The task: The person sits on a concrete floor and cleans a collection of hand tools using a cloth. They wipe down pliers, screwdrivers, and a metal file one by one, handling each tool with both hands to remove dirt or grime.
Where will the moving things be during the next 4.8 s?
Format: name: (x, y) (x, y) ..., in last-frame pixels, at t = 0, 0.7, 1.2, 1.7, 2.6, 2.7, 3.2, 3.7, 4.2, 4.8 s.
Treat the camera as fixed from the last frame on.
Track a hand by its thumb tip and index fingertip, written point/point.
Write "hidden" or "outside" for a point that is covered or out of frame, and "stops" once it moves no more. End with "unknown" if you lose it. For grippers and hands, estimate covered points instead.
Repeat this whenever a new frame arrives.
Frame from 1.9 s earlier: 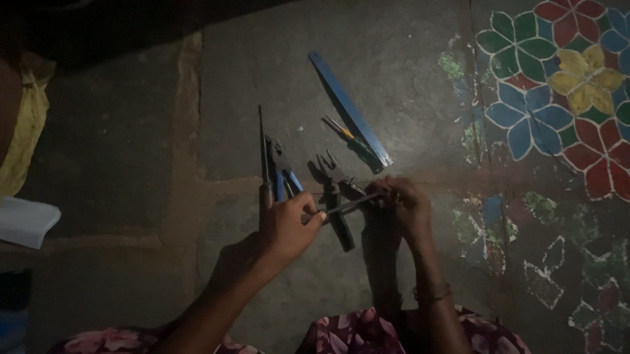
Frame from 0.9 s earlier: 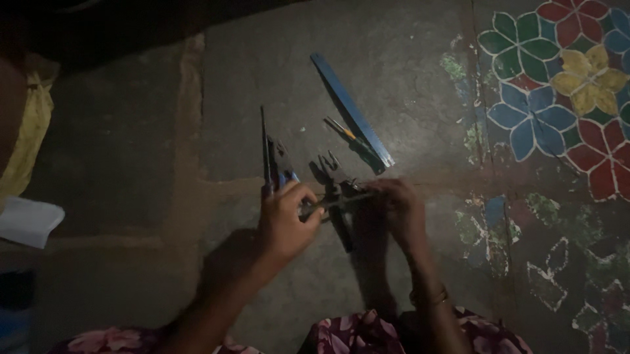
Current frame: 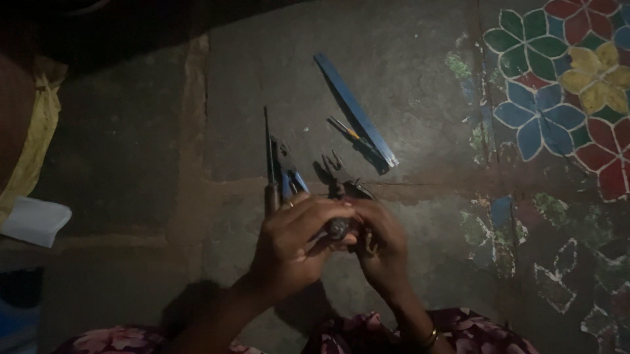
long screwdriver with clear grey handle: (340, 227) (341, 219) (350, 233) (328, 210) (319, 211) (318, 207) (352, 248) (354, 246) (355, 244) (333, 222)
small maroon patterned cloth: (356, 234) (362, 225) (368, 233) (352, 217) (350, 217) (346, 217) (375, 243) (356, 220) (376, 243) (354, 213)
left hand: (356, 237)/(346, 211) (344, 225)/(356, 201) (347, 228)/(361, 217) (343, 225)/(324, 202) (332, 209)/(308, 205) (327, 205)/(304, 193) (341, 243)/(367, 220) (317, 233)/(355, 209) (361, 248)/(360, 218) (353, 240)/(332, 209)
right hand: (344, 226)/(348, 205) (343, 225)/(348, 207) (356, 223)/(350, 209) (341, 219)/(341, 200) (344, 218)/(344, 203) (344, 216)/(344, 202) (351, 234)/(350, 217) (350, 223)/(346, 208) (350, 239)/(350, 220) (343, 221)/(345, 206)

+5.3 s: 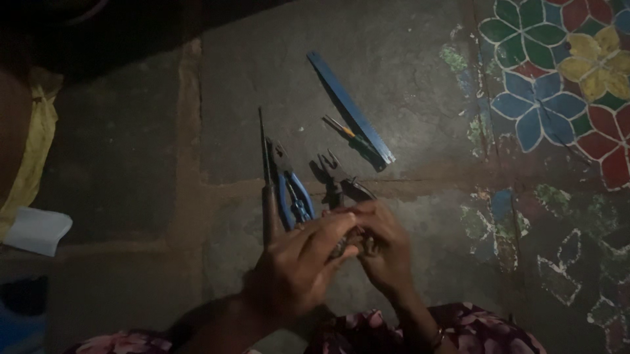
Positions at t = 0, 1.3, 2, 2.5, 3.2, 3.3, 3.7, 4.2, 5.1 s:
long screwdriver with clear grey handle: (345, 242) (322, 220) (335, 229) (323, 213) (289, 187) (285, 187) (277, 159) (250, 152) (396, 197)
small maroon patterned cloth: (364, 241) (345, 220) (358, 225) (346, 217) (331, 209) (326, 215) (327, 234) (316, 244) (388, 196)
left hand: (354, 253)/(346, 217) (331, 224)/(323, 199) (348, 237)/(338, 210) (333, 224)/(326, 199) (290, 182)/(289, 177) (297, 190)/(302, 186) (320, 205)/(329, 207) (298, 190)/(295, 196) (346, 245)/(350, 253)
right hand: (341, 235)/(342, 217) (337, 221)/(339, 204) (340, 223)/(341, 207) (338, 215)/(340, 203) (329, 214)/(329, 202) (330, 216)/(326, 205) (327, 228)/(326, 221) (315, 234)/(311, 238) (417, 180)/(402, 178)

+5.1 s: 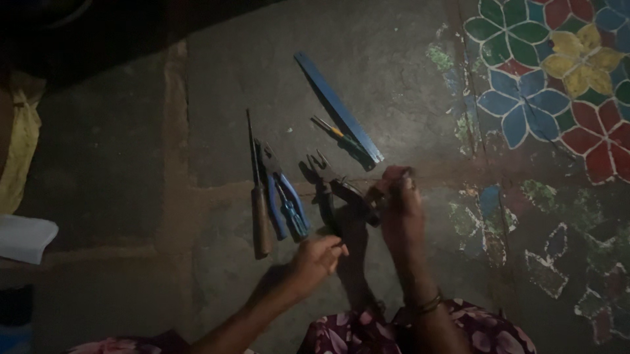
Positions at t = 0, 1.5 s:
long screwdriver with clear grey handle: (388, 197) (379, 232)
small maroon patterned cloth: (379, 197) (387, 209)
left hand: (339, 246)/(344, 254) (343, 258)/(353, 270)
right hand: (407, 180)/(393, 178) (427, 186)/(407, 196)

